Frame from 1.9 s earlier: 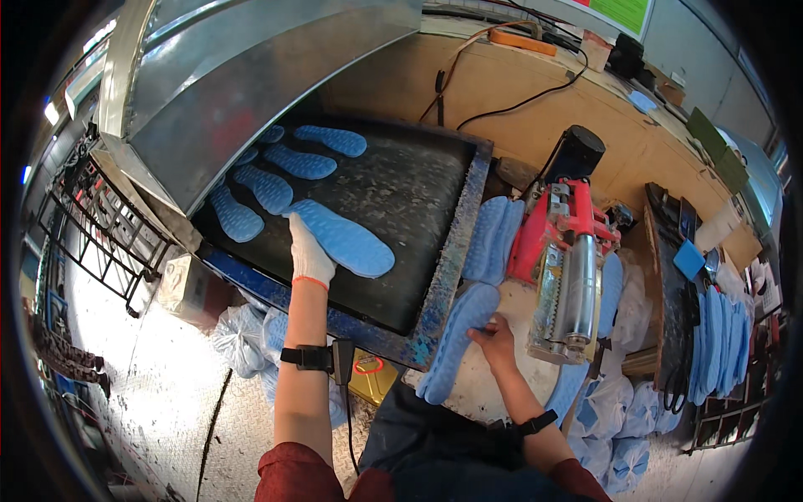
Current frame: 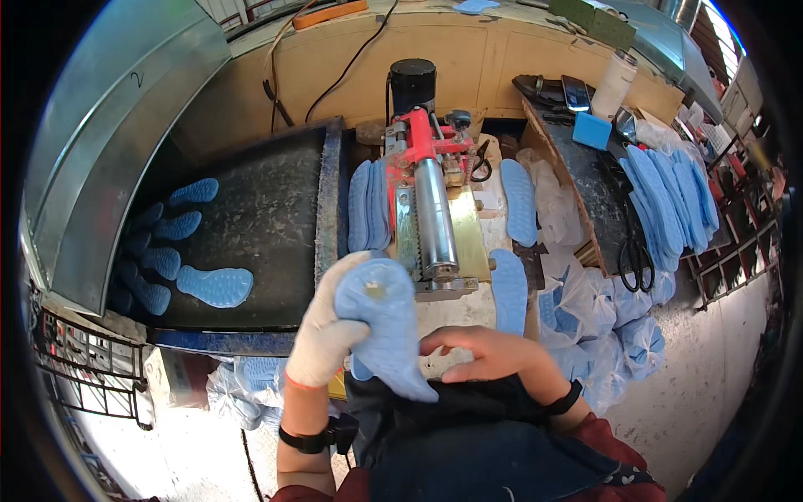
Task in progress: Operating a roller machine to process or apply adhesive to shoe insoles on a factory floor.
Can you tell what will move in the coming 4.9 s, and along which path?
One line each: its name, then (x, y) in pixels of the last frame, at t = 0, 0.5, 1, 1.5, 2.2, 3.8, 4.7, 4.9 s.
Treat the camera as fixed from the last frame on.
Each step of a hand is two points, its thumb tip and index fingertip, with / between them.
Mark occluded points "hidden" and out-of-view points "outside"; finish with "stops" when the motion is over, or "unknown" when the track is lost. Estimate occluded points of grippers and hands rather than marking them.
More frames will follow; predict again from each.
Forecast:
blue insole: (383, 324) (501, 220) (461, 220) (422, 234) (308, 310) (197, 250) stops
blue insole: (508, 292) (508, 292) (508, 292) (511, 311) (501, 325) (455, 224) (303, 286) (236, 211)
left hand: (364, 332)/(369, 256) (349, 333)/(323, 256) (381, 193)/(379, 147) (352, 229)/(368, 208) (272, 293)/(300, 270) (367, 199)/(369, 170) (262, 256)/(294, 238) (224, 204)/(218, 196)
right hand: (445, 371)/(428, 350) (528, 250)/(510, 219) (530, 245)/(529, 222) (511, 305)/(530, 281) (507, 293)/(504, 288) (520, 269)/(515, 263) (489, 295)/(486, 300) (491, 294)/(487, 296)

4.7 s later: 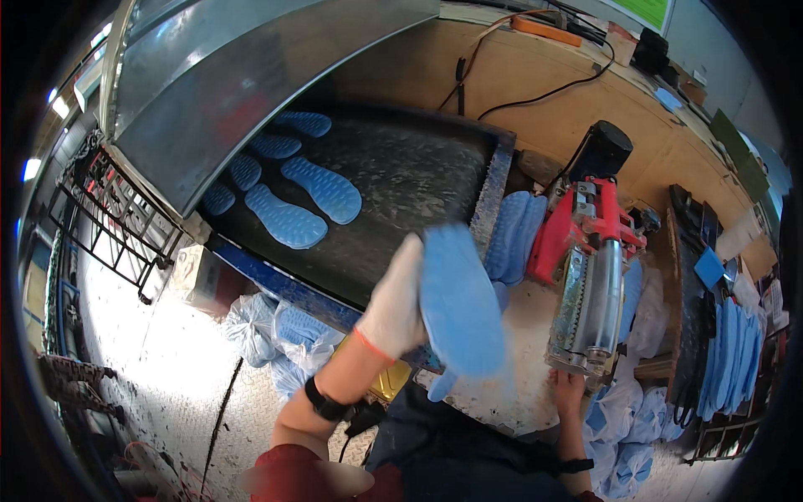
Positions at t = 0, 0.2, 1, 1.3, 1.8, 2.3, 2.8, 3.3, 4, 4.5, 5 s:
blue insole: (459, 301) (390, 173) (345, 152) stops
blue insole: (442, 385) (442, 385) (493, 289) (503, 331) (532, 345) (522, 357) (568, 402) (627, 301) (576, 298) (508, 344) (381, 124)
left hand: (416, 242)/(458, 241) (375, 157)/(369, 144) (492, 298)/(496, 275) (501, 296)/(496, 277) (542, 287)/(563, 271) (519, 334)/(549, 308) (529, 413)/(567, 323) (581, 282)/(573, 222) (528, 261)/(529, 244) (492, 307)/(517, 310) (348, 104)/(366, 110)
right hand: (560, 367)/(555, 370) (563, 367)/(558, 367) (551, 366)/(551, 358) (548, 364)/(550, 353) (549, 364)/(550, 355) (552, 366)/(552, 356) (567, 425)/(570, 391) (614, 322)/(620, 294) (552, 357)/(554, 341) (549, 370)/(552, 350) (551, 377)/(555, 360)

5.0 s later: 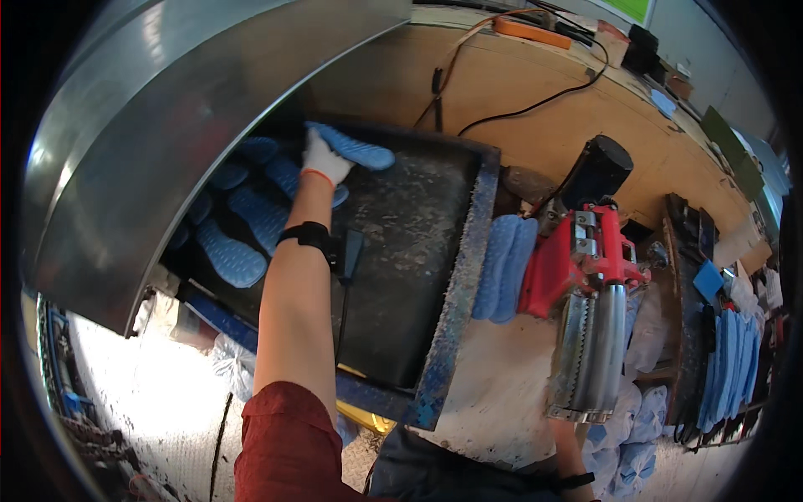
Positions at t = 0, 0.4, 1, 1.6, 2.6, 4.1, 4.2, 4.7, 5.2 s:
blue insole: (351, 147) (324, 150) (318, 155) stops
stack of blue insoles: (504, 267) (504, 267) (504, 250) (499, 347) (503, 432) (474, 408) (477, 379) (455, 416) (455, 416)
small stack of blue insoles: (626, 320) (626, 320) (626, 320) (626, 320) (626, 320) (612, 354) (597, 376) (578, 389) (593, 381)
left hand: (313, 129)/(334, 133) (390, 137)/(384, 134) (489, 290)/(494, 257) (498, 398)/(495, 365) (469, 421)/(481, 402) (492, 373)/(472, 331) (489, 373)/(466, 333) (355, 428)/(351, 419) (318, 341)/(316, 342)
right hand: (548, 400)/(551, 383) (543, 395)/(547, 381) (539, 394)/(540, 383) (524, 384)/(509, 377) (506, 442)/(504, 406) (587, 372)/(615, 357) (572, 400)/(601, 383) (578, 393)/(607, 380) (589, 394)/(611, 382)

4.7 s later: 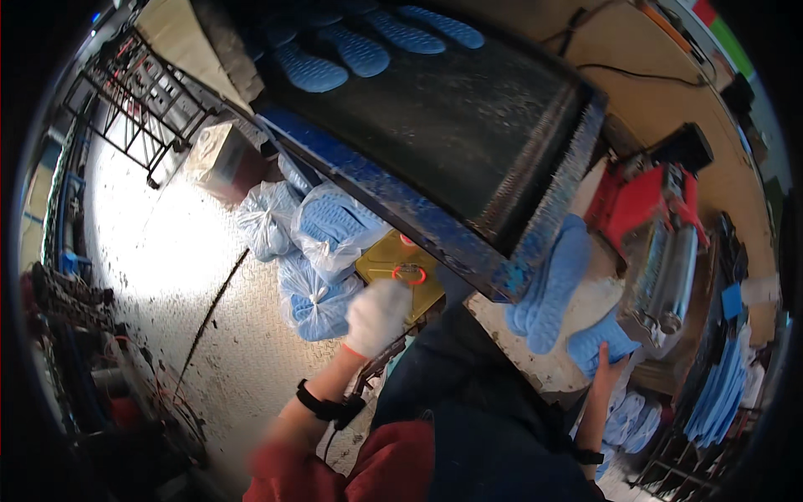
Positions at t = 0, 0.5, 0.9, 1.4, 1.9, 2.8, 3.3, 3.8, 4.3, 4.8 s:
small stack of blue insoles: (602, 341) (618, 339) (621, 337) (625, 340) (622, 341) (618, 347) stops
blue insole: hidden hidden hidden hidden (338, 231) (299, 234) (658, 388) (689, 303) (693, 294) (596, 290)
left hand: (404, 297)/(400, 287) (366, 212)/(361, 213) (368, 211)/(365, 216) (349, 237)/(341, 239) (349, 237)/(343, 240) (308, 298)/(305, 249) (608, 397)/(635, 374) (720, 228)/(699, 196) (662, 220)/(642, 195) (589, 258)/(593, 274)
right hand: (603, 345)/(625, 347) (614, 349)/(629, 351) (614, 348)/(630, 348) (618, 351)/(632, 352) (614, 354)/(631, 356) (574, 398)/(574, 380) (643, 389)/(650, 363) (659, 333)/(684, 308) (597, 336)/(594, 325) (560, 284)/(578, 268)

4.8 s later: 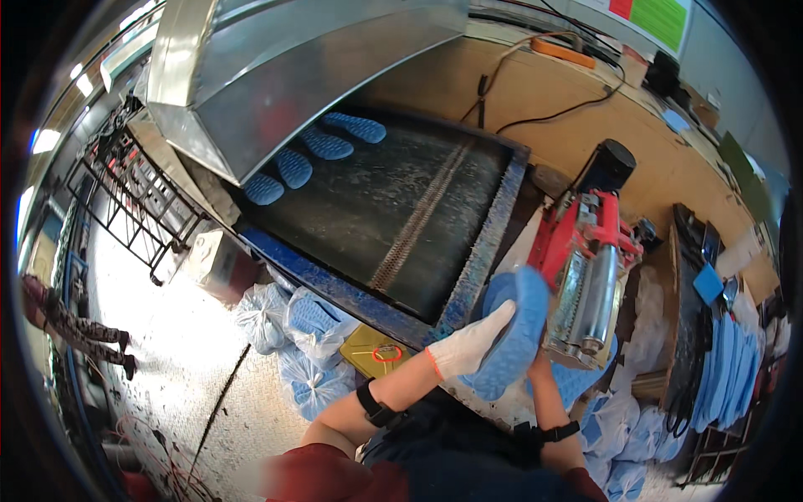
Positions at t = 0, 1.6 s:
blue insole: (512, 334) (405, 232)
left hand: (507, 308)/(526, 319) (563, 244)/(560, 219)
right hand: (517, 334)/(530, 315) (581, 357)/(609, 345)

